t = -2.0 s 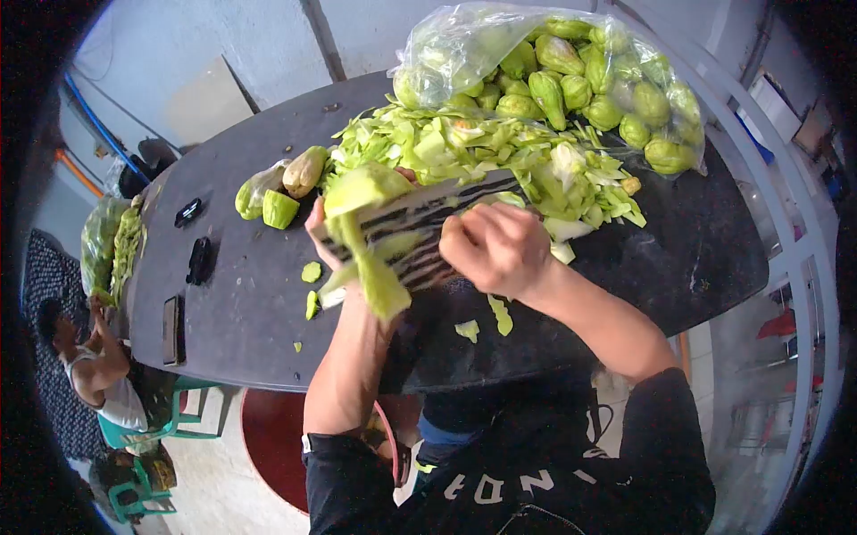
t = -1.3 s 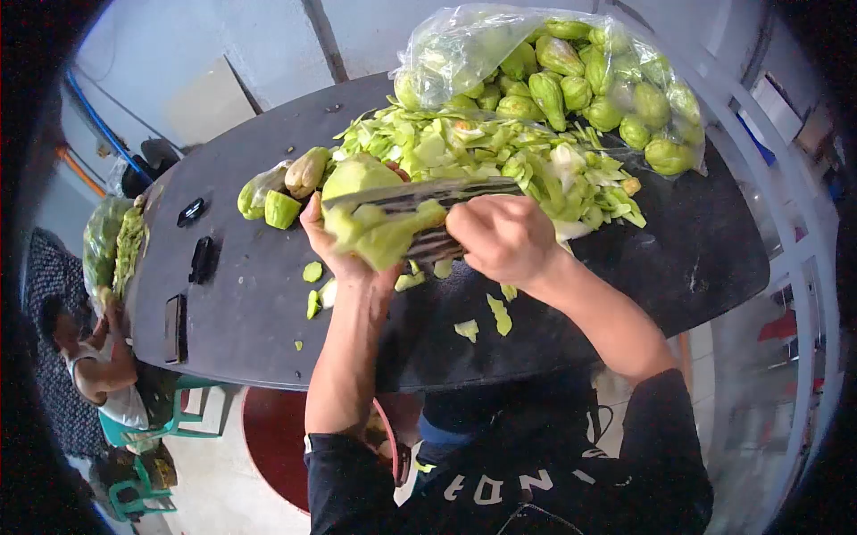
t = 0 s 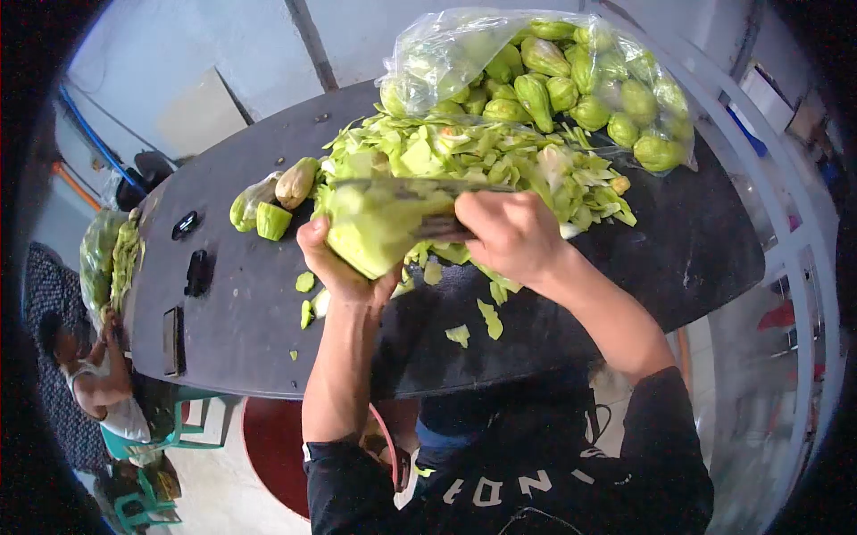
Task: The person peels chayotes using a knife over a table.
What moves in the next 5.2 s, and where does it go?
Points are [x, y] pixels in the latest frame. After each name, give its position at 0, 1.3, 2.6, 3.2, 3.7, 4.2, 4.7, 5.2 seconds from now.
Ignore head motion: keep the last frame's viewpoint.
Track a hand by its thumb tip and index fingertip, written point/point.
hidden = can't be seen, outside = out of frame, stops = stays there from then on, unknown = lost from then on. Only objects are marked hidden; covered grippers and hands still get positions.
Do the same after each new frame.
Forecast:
large partly peeled chayote: [370, 227] [380, 222] [358, 204] [367, 213] [364, 194] [352, 202] [360, 202] [369, 216]
striped cleaver knife: [422, 209] [436, 188] [412, 222] [446, 162] [397, 237] [410, 219] stops
left hand: [309, 221]/[359, 168] [322, 214]/[374, 169] [316, 204]/[359, 173] [320, 204]/[362, 164] [317, 196]/[367, 173] [312, 203]/[353, 173] [315, 210]/[356, 171] [312, 219]/[363, 173]
right hand: [469, 215]/[473, 218] [472, 197]/[474, 197] [464, 223]/[470, 228] [487, 186]/[492, 178] [446, 237]/[451, 234] [462, 224]/[467, 225] [464, 232]/[474, 232] [461, 219]/[466, 219]

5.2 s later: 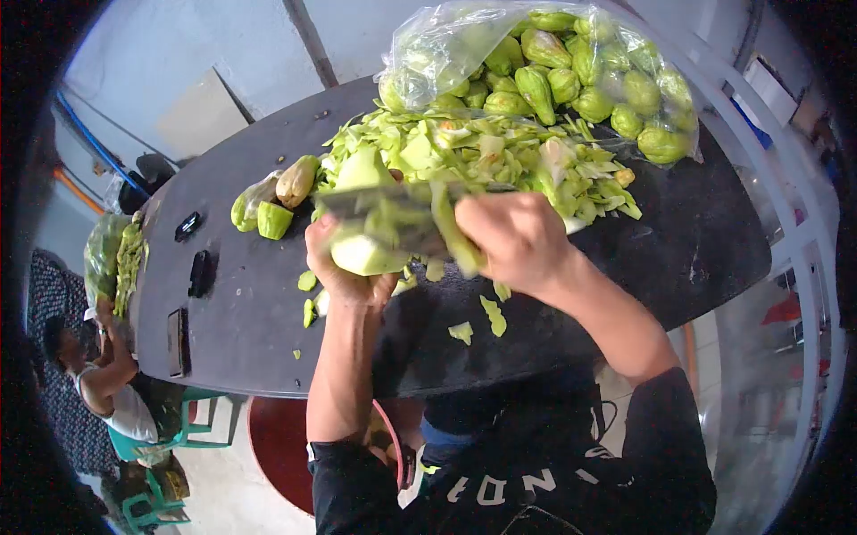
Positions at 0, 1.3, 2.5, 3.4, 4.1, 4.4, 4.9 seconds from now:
large partly peeled chayote: [367, 214] [359, 215] [346, 204] [347, 223] [355, 191] [360, 228] [373, 219]
striped cleaver knife: [411, 218] [415, 199] [420, 214] [411, 205] [397, 240] [414, 210] [435, 166]
left hand: [309, 219]/[360, 171] [305, 206]/[357, 164] [293, 196]/[339, 168] [294, 207]/[341, 168] [302, 206]/[363, 165] [308, 213]/[362, 161] [311, 208]/[380, 165]
right hand: [461, 216]/[466, 215] [458, 224]/[464, 218] [462, 222]/[466, 220] [453, 220]/[459, 216] [450, 249]/[455, 245] [463, 221]/[463, 216] [476, 191]/[477, 176]

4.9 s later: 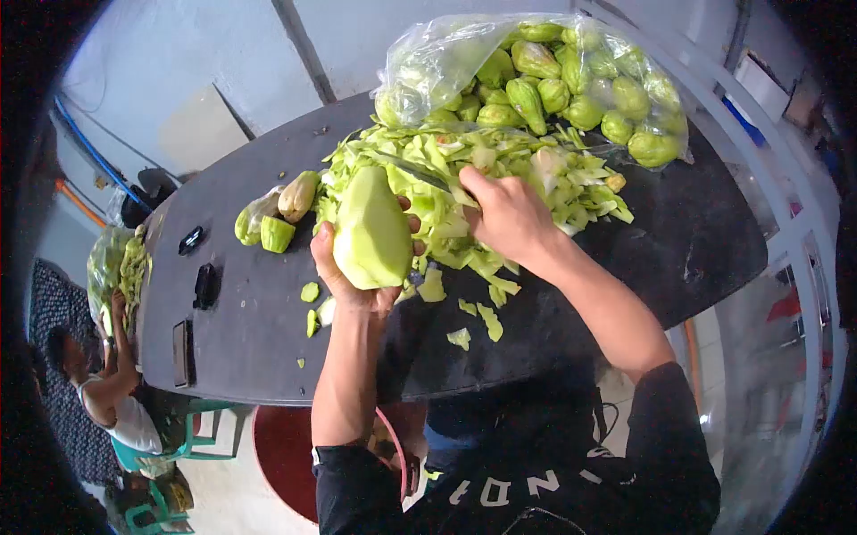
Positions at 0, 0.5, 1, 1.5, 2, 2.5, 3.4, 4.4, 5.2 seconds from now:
large partly peeled chayote: [371, 230] [345, 219] [350, 218] [342, 211] [351, 205] [360, 203] [352, 209] [360, 218] [357, 211]
striped cleaver knife: [428, 179] [392, 260] [385, 260] [395, 241] [394, 243] [400, 241] [403, 243] [380, 277] [389, 256]
left hand: [313, 220]/[377, 180] [293, 213]/[364, 186] [301, 221]/[362, 190] [298, 224]/[347, 189] [309, 230]/[358, 189] [325, 236]/[369, 185] [304, 222]/[354, 182] [311, 221]/[369, 186] [315, 224]/[360, 185]
right hand: [468, 202]/[469, 188] [439, 259]/[442, 257] [436, 259]/[433, 256] [443, 246]/[441, 241] [447, 247]/[446, 243] [451, 243]/[453, 240] [448, 242]/[450, 240] [430, 272]/[433, 268] [437, 260]/[444, 255]

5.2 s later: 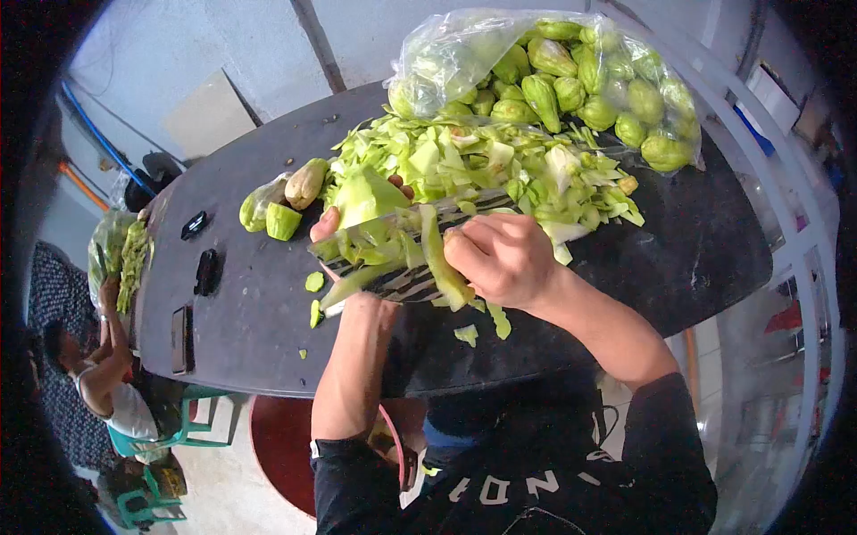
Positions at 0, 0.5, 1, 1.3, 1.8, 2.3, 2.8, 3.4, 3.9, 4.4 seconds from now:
large partly peeled chayote: [370, 201] [362, 228] [374, 230] [372, 211] [370, 199] [373, 197] [396, 222] [374, 196] [377, 195] [381, 193]
striped cleaver knife: [402, 249] [426, 213] [429, 213] [460, 176] [406, 248] [417, 244] [447, 168] [411, 240] [407, 243] [418, 236]
left hand: [327, 212]/[373, 174] [316, 218]/[365, 169] [331, 224]/[375, 170] [320, 207]/[367, 165] [328, 200]/[383, 171] [333, 209]/[385, 173] [348, 212]/[404, 175] [343, 196]/[383, 176] [339, 200]/[377, 178] [341, 204]/[378, 183]
right hand: [452, 255]/[459, 250] [473, 225]/[475, 219] [474, 216]/[480, 211] [492, 197]/[494, 183] [458, 248]/[460, 242] [467, 243]/[477, 244] [489, 189]/[492, 182] [462, 243]/[466, 238] [462, 243]/[464, 241] [472, 240]/[481, 241]

